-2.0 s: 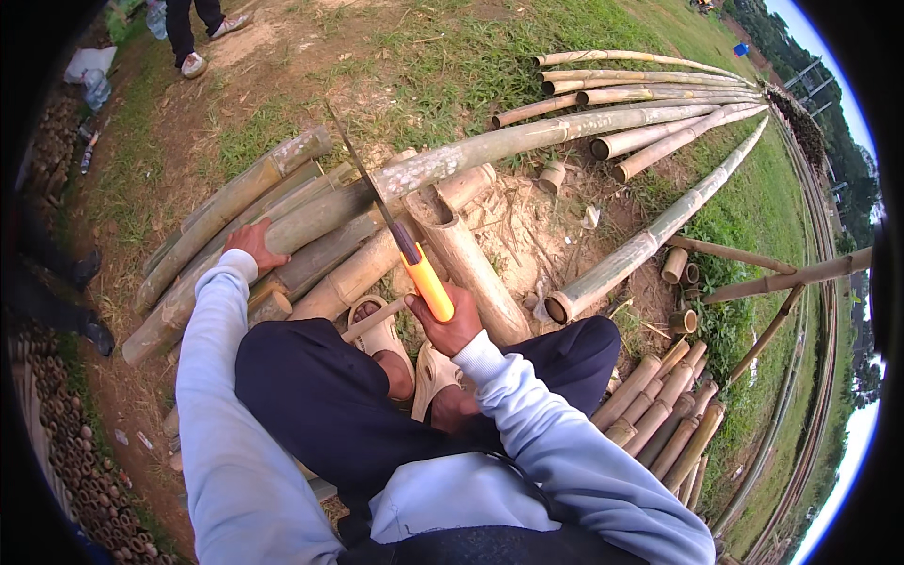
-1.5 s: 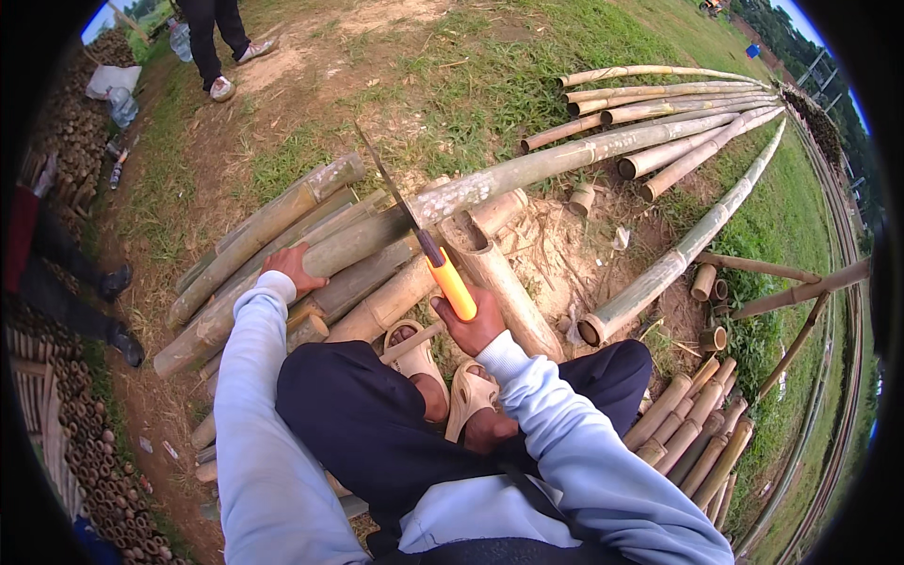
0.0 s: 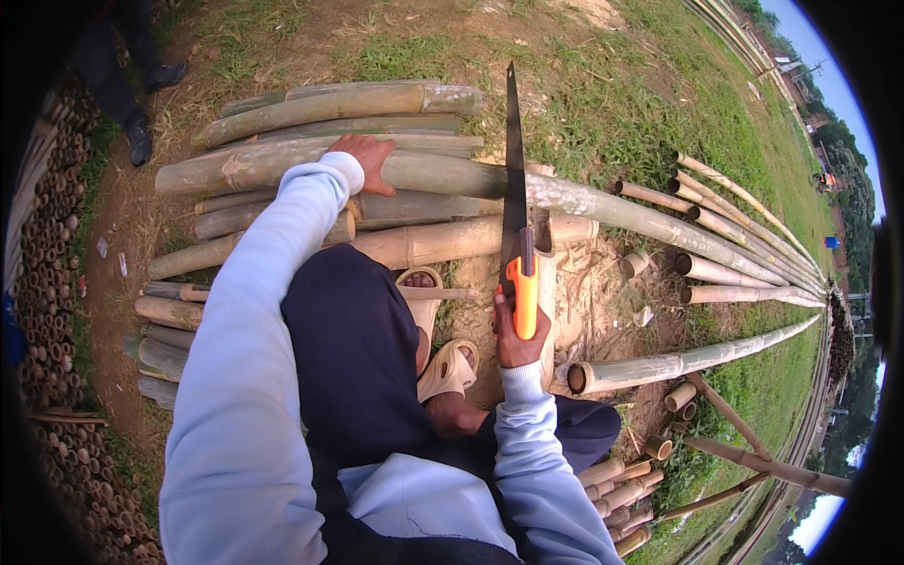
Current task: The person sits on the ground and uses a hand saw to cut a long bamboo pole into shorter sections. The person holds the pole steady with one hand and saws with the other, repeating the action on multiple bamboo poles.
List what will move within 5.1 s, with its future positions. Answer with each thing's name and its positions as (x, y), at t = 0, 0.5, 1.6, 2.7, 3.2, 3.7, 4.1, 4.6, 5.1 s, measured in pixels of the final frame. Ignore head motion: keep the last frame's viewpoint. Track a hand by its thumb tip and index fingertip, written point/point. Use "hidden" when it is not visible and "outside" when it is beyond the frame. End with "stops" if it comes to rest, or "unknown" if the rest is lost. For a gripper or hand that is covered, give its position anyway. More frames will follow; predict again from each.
short greenish-tan bamboo section: (311, 144) (311, 144) (314, 126) (308, 164) (338, 147) (315, 97) (327, 84) (331, 79) (355, 72)
left hand: (386, 191)/(386, 149) (387, 192)/(384, 151) (451, 124)/(458, 110) (373, 153)/(363, 128) (408, 150)/(414, 110) (399, 121)/(430, 92) (399, 93)/(421, 67) (416, 80)/(416, 59) (423, 79)/(418, 64)
right hand: (497, 300)/(498, 292) (496, 299)/(497, 294) (502, 303)/(502, 305) (505, 298)/(504, 311) (503, 310)/(506, 296) (506, 313)/(505, 316) (503, 310)/(506, 320) (497, 316)/(501, 312) (498, 322)/(503, 309)

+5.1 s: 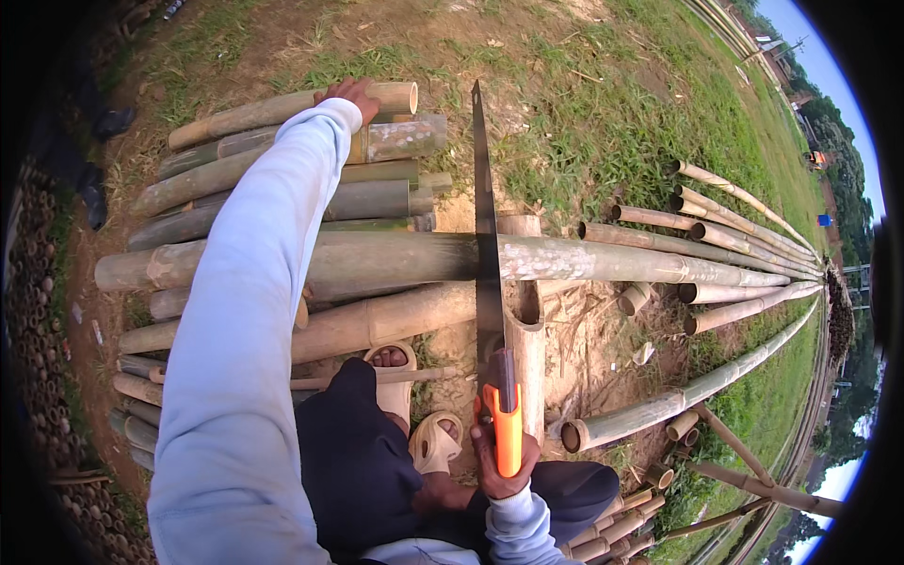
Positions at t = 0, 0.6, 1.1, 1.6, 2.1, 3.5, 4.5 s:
hand saw with orange handle: (492, 311) (482, 309) (486, 310) (486, 221) (486, 259) (495, 342) (491, 278)
short greenish-tan bamboo section: (290, 107) (298, 88) stops
left hand: (371, 106)/(365, 86) (369, 125)/(377, 99) (402, 497)/(398, 452) (679, 365)/(670, 332) (674, 340)/(665, 333) (619, 529)/(616, 511) (546, 480)/(561, 454)
right hand: (474, 429)/(479, 413) (472, 421)/(475, 411) (468, 396)/(472, 391) (483, 391)/(488, 378) (518, 397)/(522, 386) (470, 417)/(477, 415) (471, 397)/(477, 394)

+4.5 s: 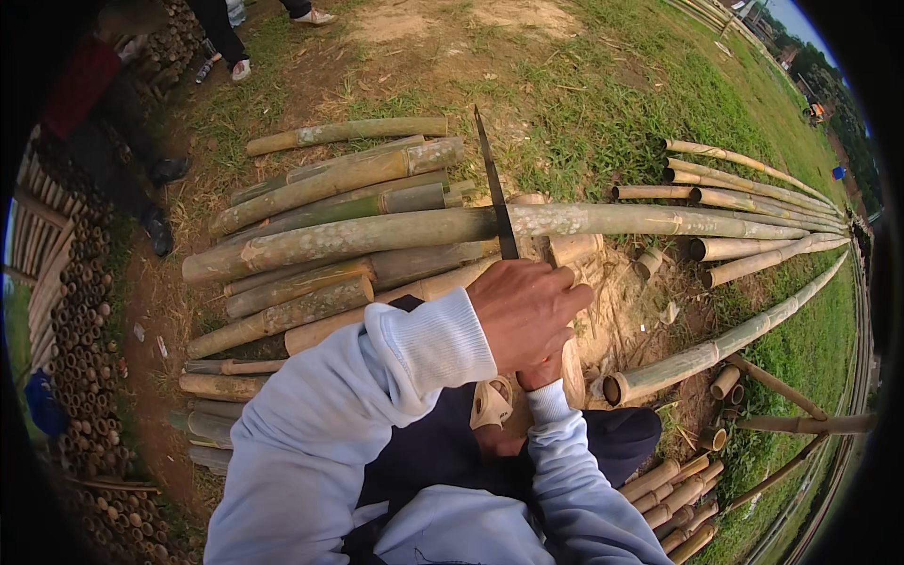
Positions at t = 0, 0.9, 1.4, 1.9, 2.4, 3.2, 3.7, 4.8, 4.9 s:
hand saw with orange handle: (506, 233) (509, 251) (508, 265) (520, 341) (508, 324) (505, 242) (510, 259) (509, 284) (513, 311)
left hand: (559, 332)/(564, 306) (373, 286)/(414, 256) (406, 258)/(397, 206) (395, 254)/(388, 217) (391, 255)/(385, 218) (398, 250)/(391, 212) (403, 246)/(395, 205) (396, 241)/(389, 201) (396, 244)/(388, 204)
right hand: (507, 329)/(511, 329) (502, 321)/(506, 322) (503, 330)/(506, 332) (518, 428)/(521, 410) (505, 405)/(511, 393) (494, 317)/(500, 318) (506, 329)/(511, 339) (504, 358)/(508, 362) (509, 387)/(511, 384)

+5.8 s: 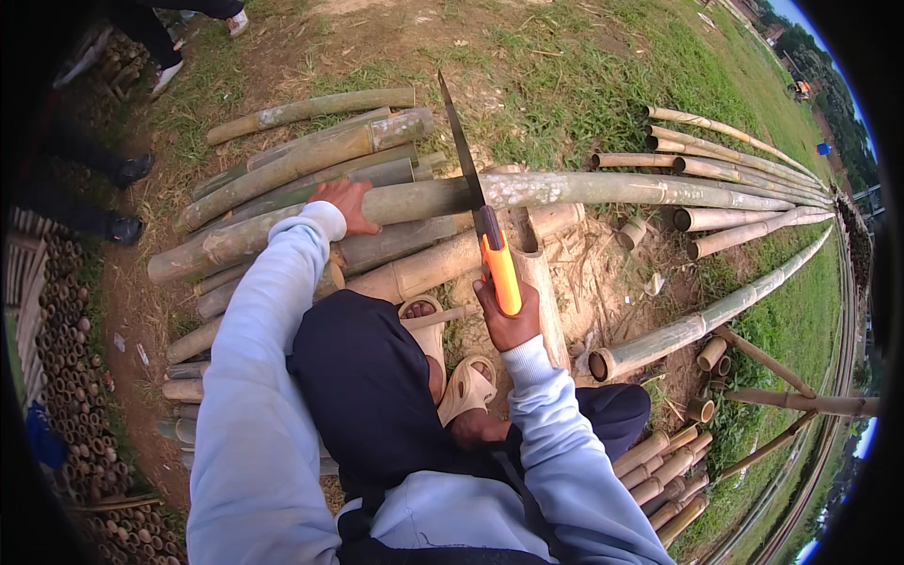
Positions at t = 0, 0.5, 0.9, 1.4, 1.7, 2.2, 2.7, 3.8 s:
hand saw with orange handle: (482, 212) (487, 213) (503, 290) (509, 316) (488, 239) (487, 230) (485, 209) (483, 246)
right hand: (482, 294)/(489, 308) (485, 293)/(489, 302) (514, 384)/(515, 379) (517, 399)/(517, 385) (496, 331)/(499, 327) (492, 326)/(494, 326) (480, 279)/(486, 290) (488, 327)/(493, 334)

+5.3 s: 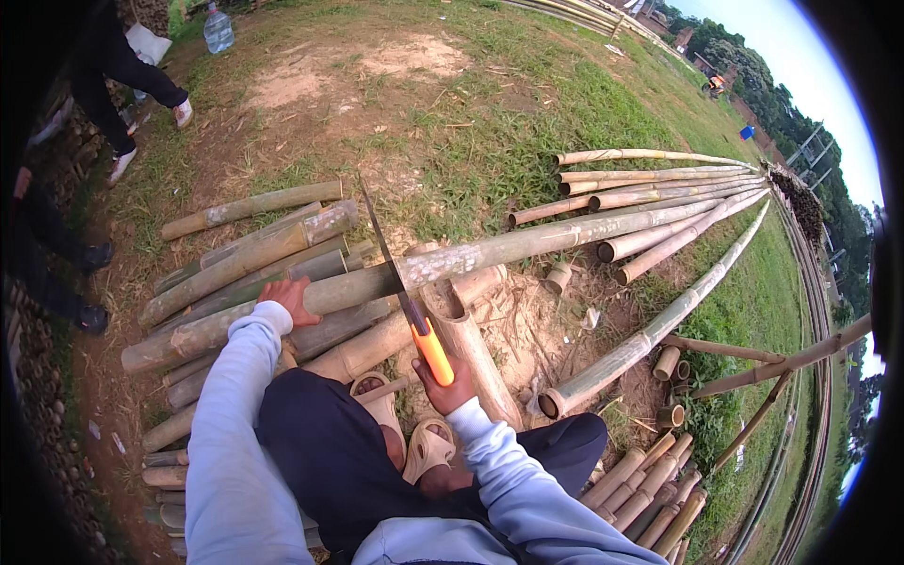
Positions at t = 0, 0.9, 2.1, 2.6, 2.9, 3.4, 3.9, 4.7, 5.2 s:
hand saw with orange handle: (407, 299) (423, 328) (405, 287) (442, 371) (411, 298) (413, 297) (411, 299) (424, 357) (421, 345)
right hand: (415, 369)/(426, 377) (441, 399)/(446, 404) (415, 343)/(422, 350) (456, 443)/(458, 437) (420, 364)/(427, 373) (422, 370)/(430, 381) (430, 376)/(433, 377) (441, 424)/(443, 421) (435, 414)/(440, 416)

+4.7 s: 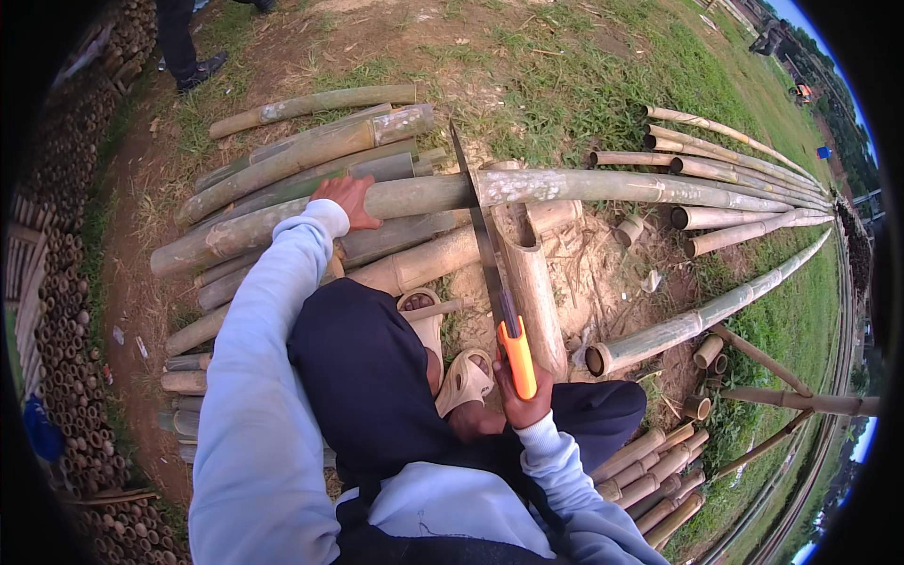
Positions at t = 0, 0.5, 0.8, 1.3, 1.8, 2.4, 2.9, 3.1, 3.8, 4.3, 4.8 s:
hand saw with orange handle: (494, 282) (494, 268) (493, 221) (492, 225) (490, 244) (492, 204) (490, 214) (483, 203) (478, 203) (475, 220) (480, 209)
right hand: (496, 360)/(499, 357) (493, 347)/(497, 350) (489, 304)/(494, 315) (489, 310)/(493, 319) (489, 323)/(493, 328) (483, 275)/(490, 290) (482, 290)/(489, 308) (476, 265)/(484, 276) (466, 268)/(477, 260) (467, 290)/(476, 296) (470, 281)/(477, 284)

